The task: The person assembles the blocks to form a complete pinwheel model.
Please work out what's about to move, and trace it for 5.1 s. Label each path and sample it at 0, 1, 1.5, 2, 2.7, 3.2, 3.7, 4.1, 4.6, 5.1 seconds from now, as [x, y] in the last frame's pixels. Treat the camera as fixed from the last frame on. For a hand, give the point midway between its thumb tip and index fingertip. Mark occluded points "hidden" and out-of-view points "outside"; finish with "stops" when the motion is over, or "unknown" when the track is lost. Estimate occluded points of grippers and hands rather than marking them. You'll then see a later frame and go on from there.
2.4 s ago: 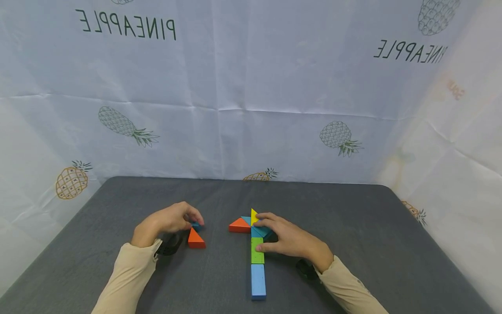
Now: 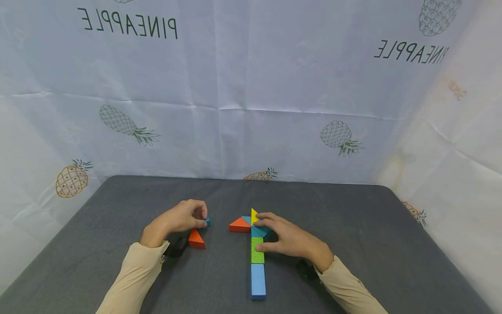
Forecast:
small blue triangular block: [207, 222] [213, 227] [217, 230] [222, 233] [229, 236] [233, 234] [236, 234] [238, 235] [240, 234] [243, 233]
left hand: [203, 225] [212, 232] [214, 235] [216, 237] [221, 248] [227, 247] [230, 240] [232, 242] [236, 240] [239, 238]

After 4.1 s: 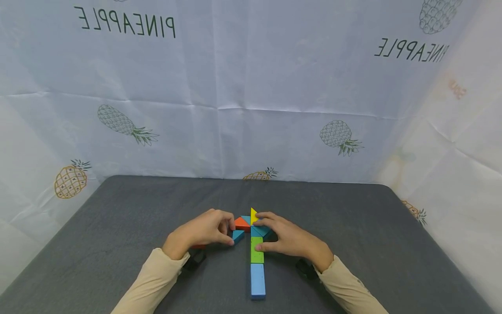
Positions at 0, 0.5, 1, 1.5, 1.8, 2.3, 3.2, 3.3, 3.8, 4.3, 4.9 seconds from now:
left hand: [232, 242] [235, 240] [239, 238] [242, 237] [242, 236] [241, 236] [232, 232] [230, 232] [221, 227] [209, 229] [200, 240]

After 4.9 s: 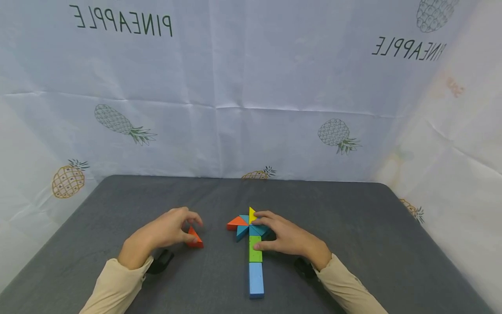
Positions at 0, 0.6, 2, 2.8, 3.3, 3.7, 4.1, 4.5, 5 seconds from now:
orange triangular block: [195, 239] [197, 240] [208, 246] [219, 250] [225, 250] [225, 251] [231, 250] [236, 248] [240, 243]
left hand: [198, 239] [200, 249] [213, 258] [223, 262] [229, 257] [223, 257] [227, 260] [233, 258] [237, 255]

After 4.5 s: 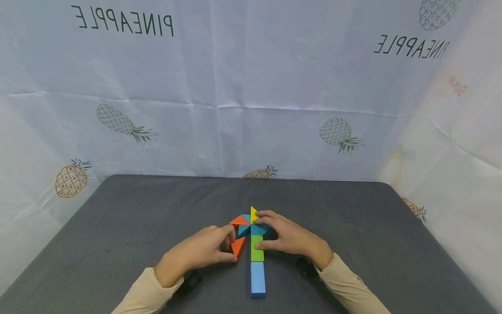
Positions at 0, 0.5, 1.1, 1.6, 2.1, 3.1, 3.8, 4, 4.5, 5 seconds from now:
orange triangular block: [238, 247] [241, 243] [244, 240] [245, 239] [244, 238] [246, 238] [246, 237] [246, 237] [246, 237] hidden
left hand: [234, 257] [239, 254] [244, 250] [245, 248] [239, 243] [242, 242] stops

